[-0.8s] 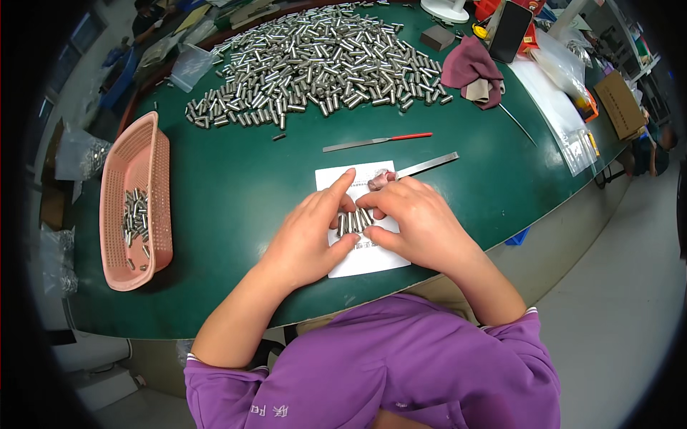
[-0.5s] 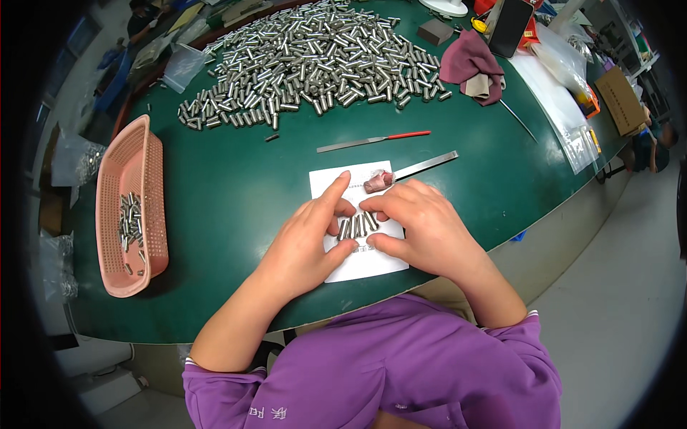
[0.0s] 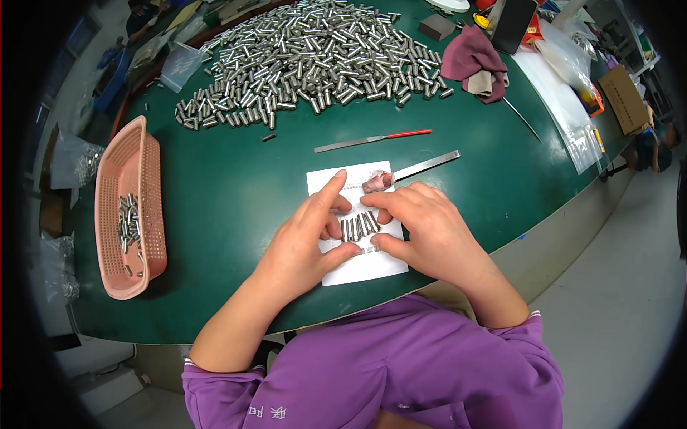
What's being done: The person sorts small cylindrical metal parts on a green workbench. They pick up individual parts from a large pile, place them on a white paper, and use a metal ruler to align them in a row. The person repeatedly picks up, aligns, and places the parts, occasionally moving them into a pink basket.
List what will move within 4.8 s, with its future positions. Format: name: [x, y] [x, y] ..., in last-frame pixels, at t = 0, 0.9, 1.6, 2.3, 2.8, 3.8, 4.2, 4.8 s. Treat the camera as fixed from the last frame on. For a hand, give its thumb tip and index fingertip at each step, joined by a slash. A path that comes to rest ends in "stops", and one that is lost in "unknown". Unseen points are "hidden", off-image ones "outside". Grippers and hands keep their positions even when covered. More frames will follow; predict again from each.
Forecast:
pair of small metal cylinders: [351, 228] [360, 228] [343, 229] [336, 228] [347, 228] [348, 225] [350, 233] [351, 238]
pair of small metal cylinders: [369, 224] [377, 221] [362, 225] [353, 226] [366, 224] [367, 223] [368, 229] [369, 235]
left hand: [352, 254]/[344, 172] [333, 241]/[335, 167] [315, 225]/[315, 159] [312, 220]/[309, 159] [337, 236]/[335, 168] [347, 243]/[339, 171] [349, 246]/[347, 176] [353, 250]/[352, 179]
right hand: [385, 239]/[372, 204] [407, 219]/[383, 194] [394, 231]/[373, 206] [387, 235]/[372, 210] [384, 239]/[373, 204] [377, 238]/[370, 214] [373, 239]/[370, 218] [374, 245]/[374, 229]

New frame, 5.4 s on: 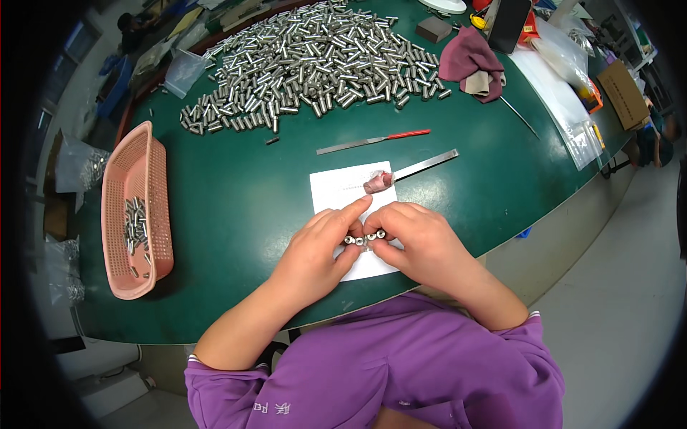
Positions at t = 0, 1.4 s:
pair of small metal cylinders: [353, 240] [338, 223]
pair of small metal cylinders: [376, 235] [367, 215]
left hand: [354, 248]/[369, 199] [327, 219]/[341, 209]
right hand: [376, 245]/[375, 231] [381, 213]/[369, 200]

